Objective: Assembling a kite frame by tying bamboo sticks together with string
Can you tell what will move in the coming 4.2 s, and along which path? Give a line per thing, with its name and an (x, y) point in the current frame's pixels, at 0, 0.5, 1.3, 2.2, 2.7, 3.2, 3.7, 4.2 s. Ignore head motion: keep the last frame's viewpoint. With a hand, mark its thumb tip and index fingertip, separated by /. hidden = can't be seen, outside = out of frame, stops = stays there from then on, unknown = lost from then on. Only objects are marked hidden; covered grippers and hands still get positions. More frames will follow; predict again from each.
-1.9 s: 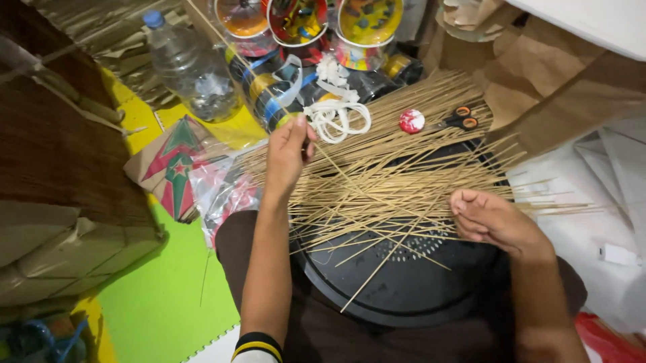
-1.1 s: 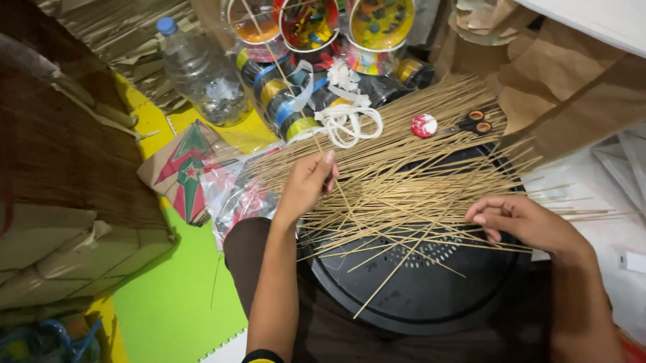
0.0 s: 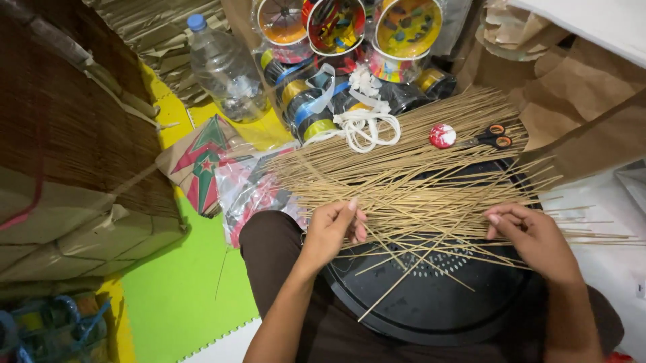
crossed bamboo stick kite frame: (290, 131) (242, 177) (291, 145) (296, 197) stops
thin white tying string: hidden hidden hidden hidden hidden (335, 256) (339, 252) (376, 257)
left hand: (353, 203)/(363, 222) (318, 206)/(335, 218) (376, 200)/(394, 203) (329, 261)/(327, 259) (329, 257)/(326, 259) (325, 256)/(324, 254) (326, 256)/(336, 241) (340, 262)/(340, 262)
right hand: (494, 220)/(485, 217) (513, 225)/(505, 221) (405, 230)/(403, 219) (395, 235)/(390, 230) (395, 234)/(392, 227) (340, 269)/(345, 260) (344, 263)/(345, 263) (415, 254)/(410, 251)

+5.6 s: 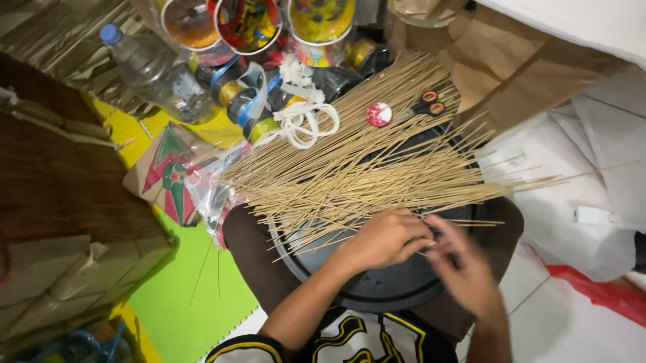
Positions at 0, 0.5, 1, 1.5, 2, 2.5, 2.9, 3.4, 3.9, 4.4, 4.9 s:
thin white tying string: (432, 245) (444, 231) (431, 230) (422, 230) (428, 231) (422, 231) (447, 228) (458, 229) (457, 227) (455, 227) (439, 226)
left hand: (425, 245)/(424, 241) (406, 202)/(389, 175) (427, 234)/(433, 227) (422, 236)/(425, 232) (422, 241)/(420, 243) (421, 238)/(421, 239) (426, 221)/(425, 209) (427, 215)/(421, 210) (427, 212)/(427, 210) (429, 210)/(428, 208) (437, 222)/(436, 223)
right hand: (429, 259)/(432, 219) (450, 236)/(448, 231) (432, 239)/(431, 230) (422, 238)/(425, 220) (434, 231)/(437, 230) (424, 234)/(422, 227) (471, 231)/(475, 228) (492, 233)/(495, 233) (488, 232)/(490, 230) (483, 230)/(483, 228) (440, 229)/(442, 222)

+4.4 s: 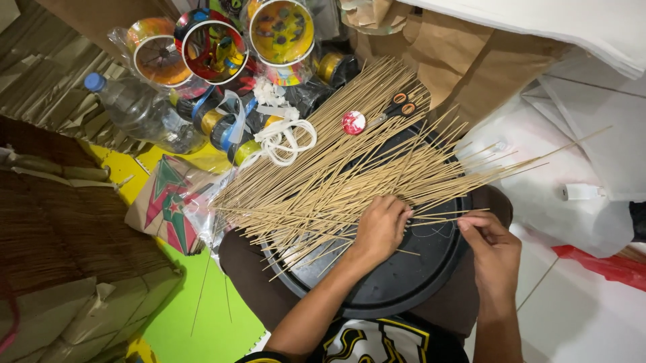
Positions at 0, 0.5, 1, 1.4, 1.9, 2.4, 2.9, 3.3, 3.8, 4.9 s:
thin white tying string: (435, 226) (417, 227) (412, 229) (416, 231) (419, 230) (422, 230) (422, 226) (425, 228) (425, 236) (428, 229)
left hand: (408, 212)/(407, 211) (411, 224)/(411, 225) (409, 232)/(408, 232) (407, 235)/(407, 236) (410, 236)/(408, 237) (411, 235)/(409, 236) (412, 236)/(409, 219) (420, 237)/(427, 231) (421, 240)/(423, 233) (421, 236)/(420, 229)
right hand: (461, 226)/(461, 223) (421, 230)/(422, 223) (416, 230)/(416, 225) (421, 226)/(421, 221) (428, 224)/(428, 219) (433, 224)/(432, 219) (432, 223)/(431, 217) (425, 226)/(420, 223) (429, 233)/(433, 236) (434, 225)/(450, 213)

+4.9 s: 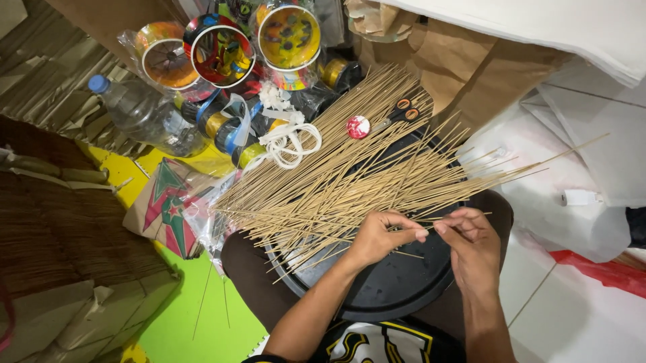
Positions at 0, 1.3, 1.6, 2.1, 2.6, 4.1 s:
thin white tying string: (431, 230) (417, 230) stops
right hand: (436, 227)/(452, 215) (421, 237)/(420, 225) (425, 232)/(426, 224) (421, 226)/(424, 221) (422, 223)/(423, 221) (423, 230)/(425, 224)

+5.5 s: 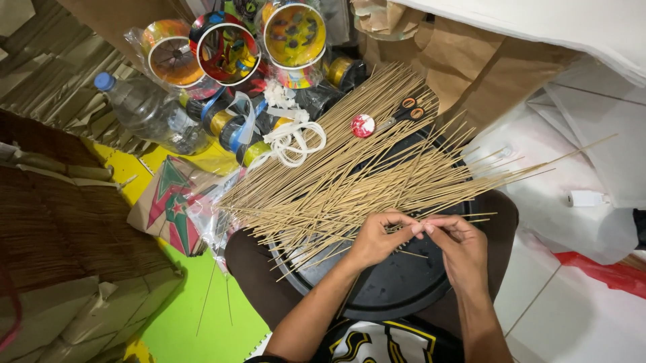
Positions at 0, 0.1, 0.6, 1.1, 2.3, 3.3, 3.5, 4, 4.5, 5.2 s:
right hand: (423, 229)/(426, 224) (421, 229)/(424, 223) (421, 227)/(424, 224) (421, 229)/(432, 213) (416, 238)/(432, 215) (414, 235)/(430, 213) (413, 235)/(429, 211) (417, 237)/(432, 211) (418, 237)/(433, 211) (416, 233)/(433, 205)

